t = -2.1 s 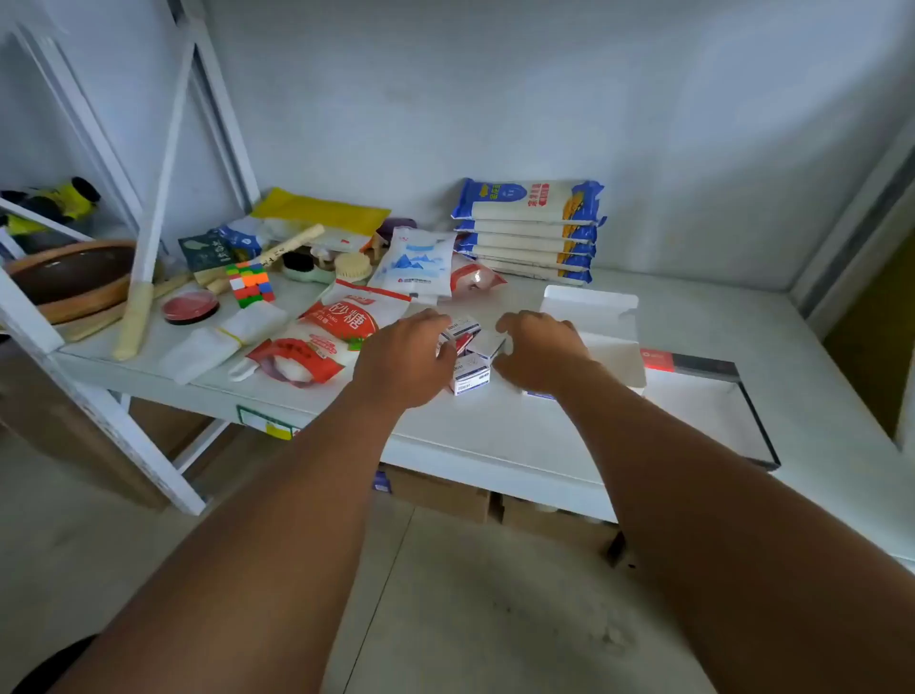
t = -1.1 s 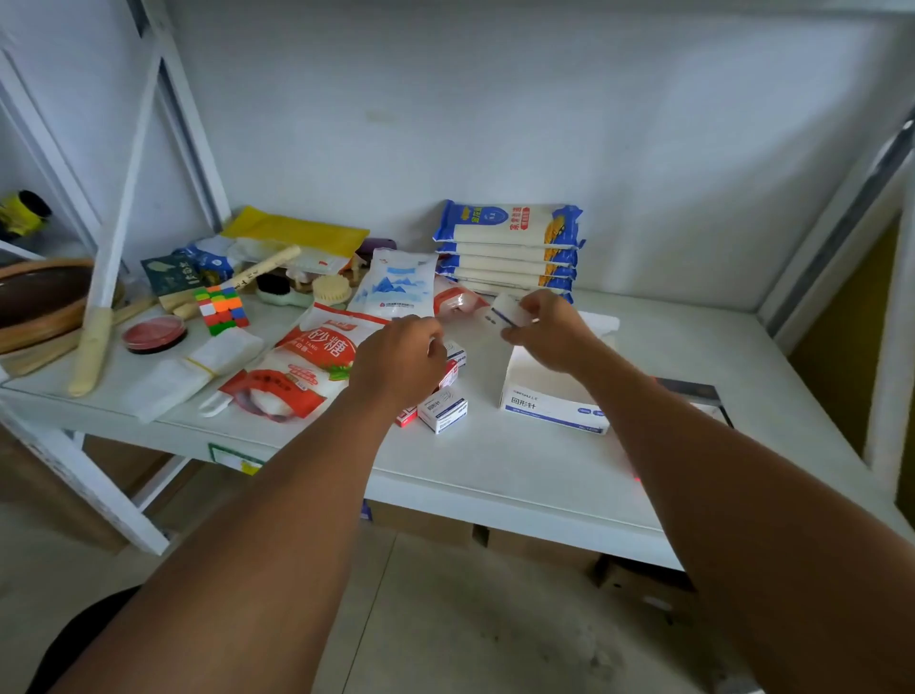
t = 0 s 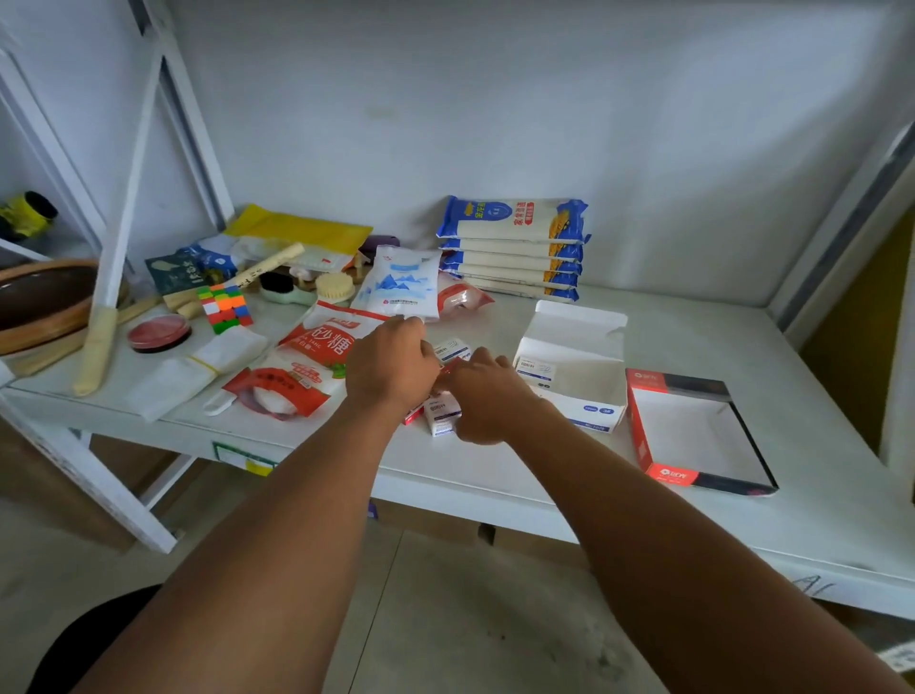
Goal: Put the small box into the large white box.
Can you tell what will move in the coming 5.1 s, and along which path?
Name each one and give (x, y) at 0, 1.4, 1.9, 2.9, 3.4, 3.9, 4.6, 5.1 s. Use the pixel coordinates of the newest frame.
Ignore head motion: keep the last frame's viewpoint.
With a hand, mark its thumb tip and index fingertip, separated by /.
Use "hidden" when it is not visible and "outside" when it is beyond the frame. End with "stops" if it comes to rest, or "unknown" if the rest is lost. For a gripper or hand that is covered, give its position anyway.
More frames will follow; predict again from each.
small white and blue box: (442, 412) hidden hidden (588, 397) stops
small white and blue box: (452, 351) (452, 351) (443, 353) (555, 309) (542, 388) stops
small white and blue box: hidden hidden hidden hidden hidden (426, 364) (448, 327) (585, 382)
left hand: (421, 335)/(417, 333) (418, 339)/(412, 349) (409, 339)/(406, 351) (450, 334)/(445, 339) (428, 341)/(424, 350) (399, 336)/(393, 343) (406, 331)/(402, 332) (462, 340)/(462, 345)
right hand: (457, 423)/(431, 385) (487, 358)/(485, 333) (465, 365)/(448, 337) (546, 304)/(560, 288) (530, 348)/(538, 330) (442, 349)/(450, 332) (428, 345)/(447, 305) (563, 372)/(581, 345)

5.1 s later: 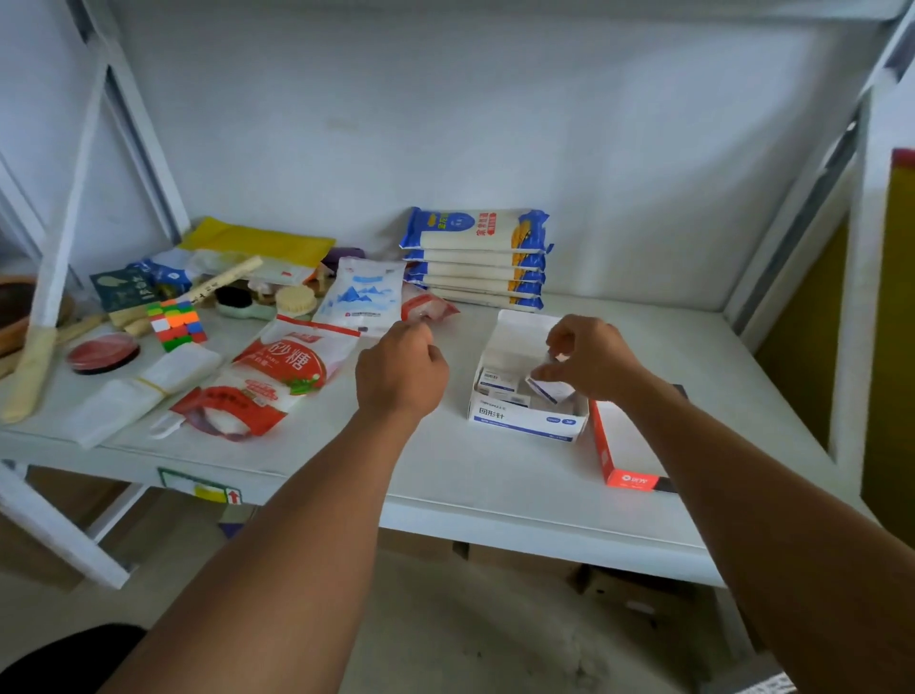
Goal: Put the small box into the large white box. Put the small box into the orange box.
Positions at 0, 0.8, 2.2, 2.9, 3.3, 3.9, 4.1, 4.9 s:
small red and white box: (413, 388) (413, 388) (654, 375) (645, 425) stops
small red and white box: (377, 422) (377, 422) (377, 422) (375, 427) (373, 430) (450, 368) (589, 365) (627, 441)
left hand: (423, 347)/(423, 352) (394, 343)/(389, 346) (496, 347)/(496, 355) (428, 351)/(426, 358) (371, 355)/(371, 355) (409, 350)/(403, 352) (492, 347)/(492, 356) (511, 351)/(510, 357)
right hand: (528, 376)/(546, 348) (462, 368)/(464, 349) (658, 379)/(663, 365) (490, 375)/(488, 365) (376, 428)/(384, 389) (433, 384)/(448, 353) (574, 379)/(589, 350) (624, 423)/(617, 389)

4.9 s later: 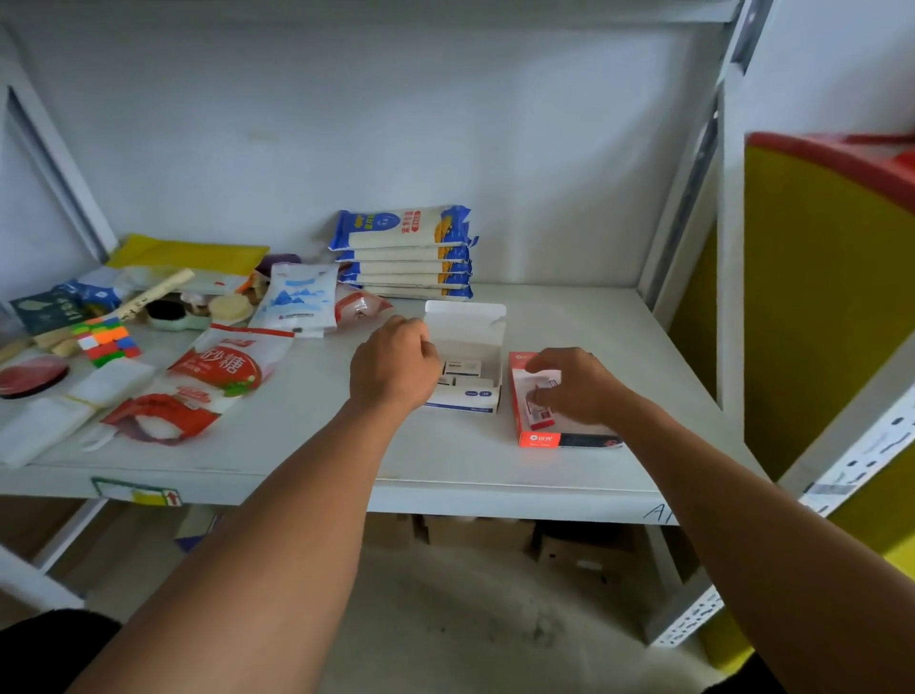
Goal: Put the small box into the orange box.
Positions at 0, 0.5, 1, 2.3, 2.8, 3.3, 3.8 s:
small white and blue box: (446, 381) (446, 381) (446, 381) (446, 381) (446, 381) (446, 381) (424, 391)
large white box with open lid: (462, 366) (462, 366) (462, 366) (462, 366) (462, 366) (445, 379) (445, 378)
left hand: (420, 338)/(421, 344) (385, 332)/(387, 336) (402, 360)/(401, 330) (410, 354)/(403, 339) (417, 368)/(402, 342) (416, 360)/(398, 343) (415, 346)/(401, 338)
right hand: (529, 394)/(523, 366) (461, 353)/(453, 359) (439, 378)/(433, 372) (461, 353)/(466, 352) (472, 385)/(459, 369) (453, 378)/(448, 367) (445, 406)/(430, 393)

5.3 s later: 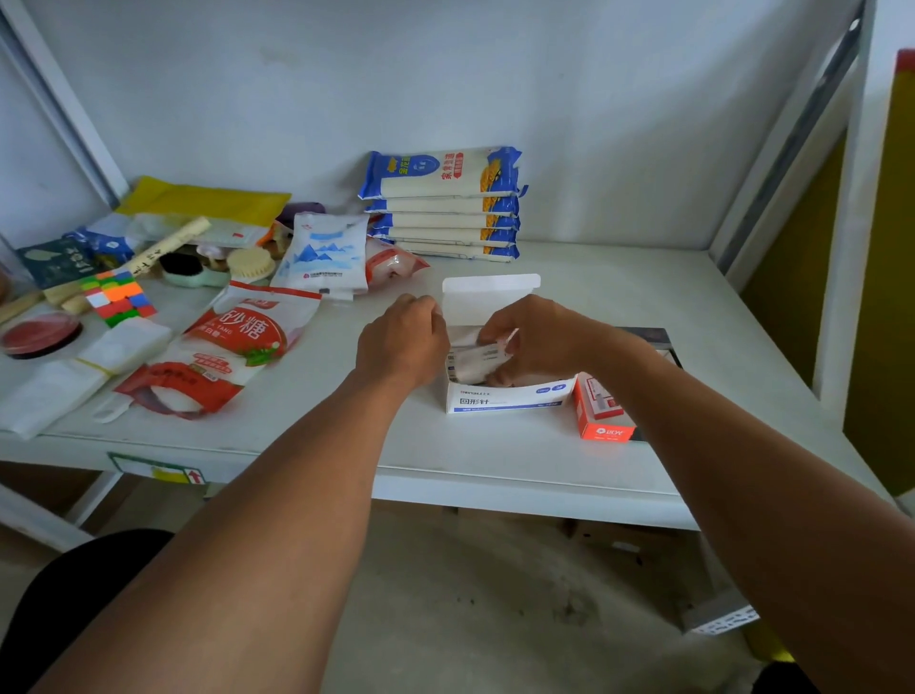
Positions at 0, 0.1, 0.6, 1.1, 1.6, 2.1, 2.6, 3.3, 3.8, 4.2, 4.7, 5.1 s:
small white and blue box: (479, 362) (472, 372) (462, 374) (462, 373) (463, 378) (476, 361) (468, 376) (469, 382) (473, 384) (474, 384) (485, 395) (485, 395)
left hand: (435, 309)/(431, 320) (438, 312)/(434, 319) (437, 315)/(435, 325) (439, 320)/(435, 329) (445, 318)/(435, 321) (445, 319)/(435, 322) (446, 320)/(435, 328) (447, 320)/(437, 326) (449, 318)/(439, 327) (457, 314)/(453, 313) (440, 319)/(443, 325) (447, 326)/(437, 318)
right hand: (491, 379)/(480, 342) (484, 380)/(477, 346) (476, 381)/(469, 370) (476, 375)/(470, 372) (475, 386)/(465, 375) (476, 334)/(475, 335) (483, 388)/(482, 368) (480, 383)/(484, 375) (479, 384)/(480, 378) (478, 388)/(486, 386) (484, 384)/(499, 373) (488, 369)/(508, 365)

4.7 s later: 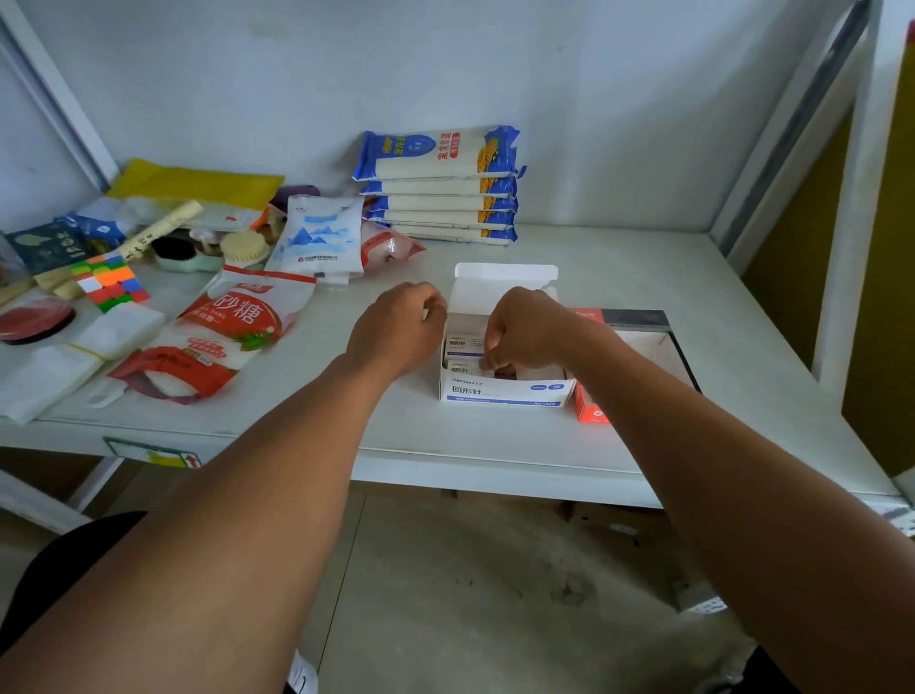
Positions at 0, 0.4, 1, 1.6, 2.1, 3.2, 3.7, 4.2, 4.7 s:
small white and blue box: hidden hidden hidden hidden (517, 356) (535, 347) (537, 348) (524, 352) (530, 350)
large white box with open lid: (506, 353) (498, 355) (511, 359) (517, 361) (527, 361) stops
left hand: (436, 301)/(439, 308) (443, 309)/(433, 301) (451, 310)/(435, 310) (463, 318)/(441, 314) stops
right hand: (481, 368)/(496, 356) (484, 352)/(505, 348) (505, 372)/(505, 362) (514, 381)/(516, 363) (526, 382)/(528, 347) (532, 349)/(543, 343) (544, 369)/(539, 330) (551, 388)/(536, 368) (547, 376)/(548, 350)

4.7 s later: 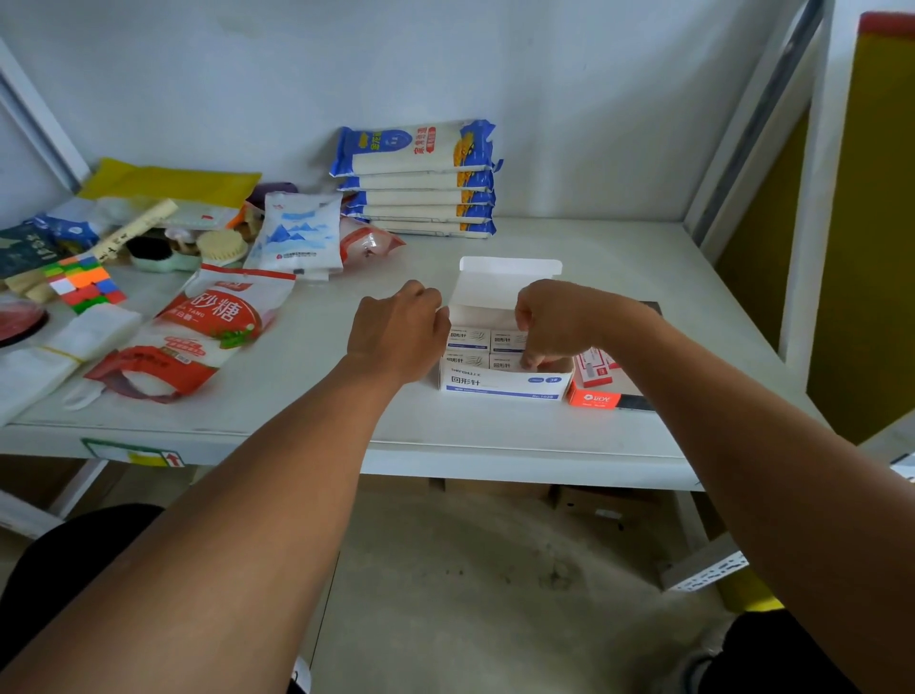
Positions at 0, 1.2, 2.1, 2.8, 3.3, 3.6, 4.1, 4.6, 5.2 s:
small red and white box: hidden (614, 355) (650, 384) (650, 384) (650, 384) (650, 384) (610, 343) (598, 359) (599, 364)
small red and white box: (593, 368) (593, 368) (593, 368) (589, 337) stops
left hand: (440, 303)/(431, 307) (472, 291)/(466, 293) (476, 295)/(469, 298) (477, 290)/(471, 299) (486, 293)/(479, 301) stops
right hand: (524, 363)/(524, 338) (591, 331)/(611, 325) (584, 340)/(611, 324) (601, 351)/(601, 321) (594, 332)/(600, 324) (641, 330)/(656, 324) (607, 329)/(618, 328) (598, 376)/(595, 342) (618, 374)/(577, 343)

